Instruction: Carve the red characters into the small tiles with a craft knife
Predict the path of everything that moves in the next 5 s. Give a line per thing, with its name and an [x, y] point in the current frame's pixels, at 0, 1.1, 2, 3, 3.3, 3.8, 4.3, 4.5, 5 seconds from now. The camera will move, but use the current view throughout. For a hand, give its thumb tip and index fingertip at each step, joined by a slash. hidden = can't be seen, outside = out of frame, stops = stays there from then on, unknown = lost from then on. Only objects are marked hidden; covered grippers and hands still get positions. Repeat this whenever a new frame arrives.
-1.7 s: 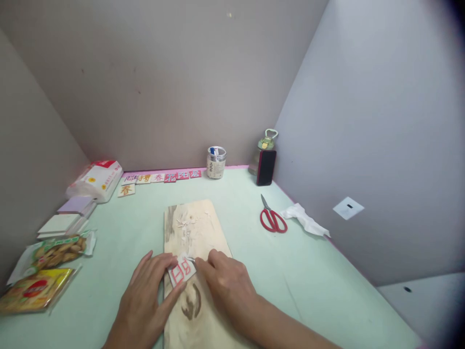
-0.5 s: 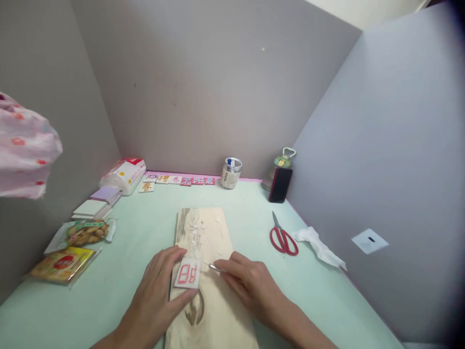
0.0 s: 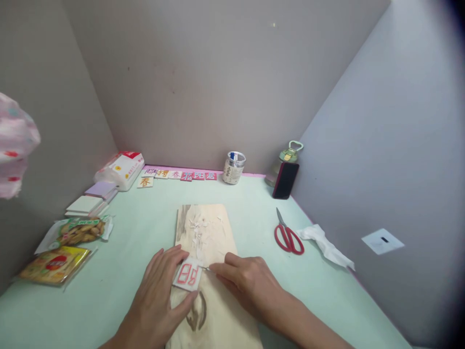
white tile with red characters: [187, 275] [187, 276] [188, 275] [199, 297] [202, 305] [198, 307] [196, 313] [196, 310] [201, 304]
silver craft knife: [209, 269] [206, 269] [205, 257] [216, 256] hidden hidden hidden hidden [213, 265]
left hand: [189, 281]/[189, 256] [188, 280]/[187, 257] [188, 280]/[187, 258] [186, 299]/[188, 263] [184, 287]/[181, 257] [183, 289]/[180, 262] [181, 285]/[177, 259] [181, 283]/[177, 258] [186, 320]/[194, 264]
right hand: [223, 272]/[214, 276] [224, 282]/[217, 289] [221, 273]/[212, 274] [211, 293]/[212, 269] [200, 323]/[210, 295] [197, 326]/[199, 293] [198, 332]/[194, 303] [199, 323]/[195, 303] [223, 300]/[206, 294]

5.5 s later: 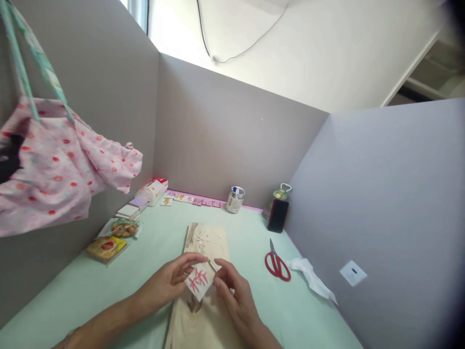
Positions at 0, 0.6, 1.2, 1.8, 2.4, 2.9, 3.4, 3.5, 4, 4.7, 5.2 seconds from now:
white tile with red characters: [199, 280] [203, 272] [181, 212] [183, 206] [181, 203] stops
silver craft knife: [213, 266] [219, 273] [224, 280] [224, 280] [224, 280] [224, 280] [224, 280] [224, 280] [224, 280] [224, 280] [219, 271]
plain purple tile: [139, 202] [139, 202] [139, 202] [139, 202] [139, 202] [139, 202] [139, 202] [139, 202] [139, 202] [149, 192] [192, 266]
left hand: [196, 283]/[204, 260] [192, 291]/[203, 261] [183, 211]/[181, 206] [180, 206]/[179, 200] stops
right hand: [217, 279]/[213, 264] [211, 274]/[210, 264] [236, 252]/[232, 251] [237, 252]/[233, 253] [236, 254]/[231, 255] [237, 254]/[232, 255] [236, 251]/[230, 254] [235, 252]/[230, 255] [234, 253]/[229, 256] [236, 254]/[230, 256] [228, 266]/[220, 266]

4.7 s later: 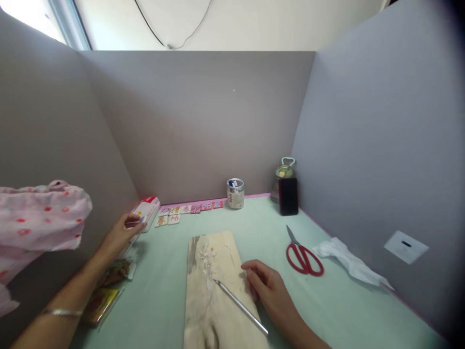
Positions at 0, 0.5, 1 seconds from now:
silver craft knife: [241, 306] [232, 297] [231, 295]
plain purple tile: [134, 221] [197, 300] [196, 304]
left hand: [148, 220]/[146, 217] [202, 309]/[204, 285] [194, 322]/[199, 282]
right hand: [246, 270]/[241, 273] [240, 291]/[231, 291] [240, 290]/[231, 290]

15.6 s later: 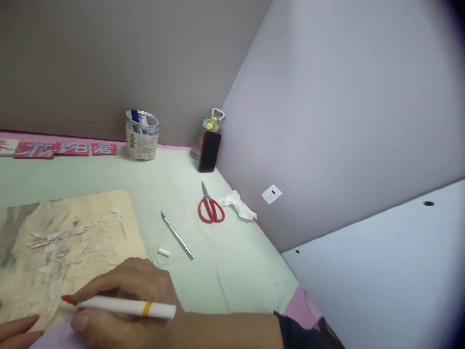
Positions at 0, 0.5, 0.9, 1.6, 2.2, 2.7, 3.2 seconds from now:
white marker with red tip: [120, 305] [124, 304] [130, 304] [114, 329] [102, 343] [103, 338] [113, 328]
right hand: [61, 325]/[65, 307] [42, 337]/[84, 316] [76, 321]/[84, 326] [67, 336]/outside outside [59, 347]/outside [71, 335]/outside

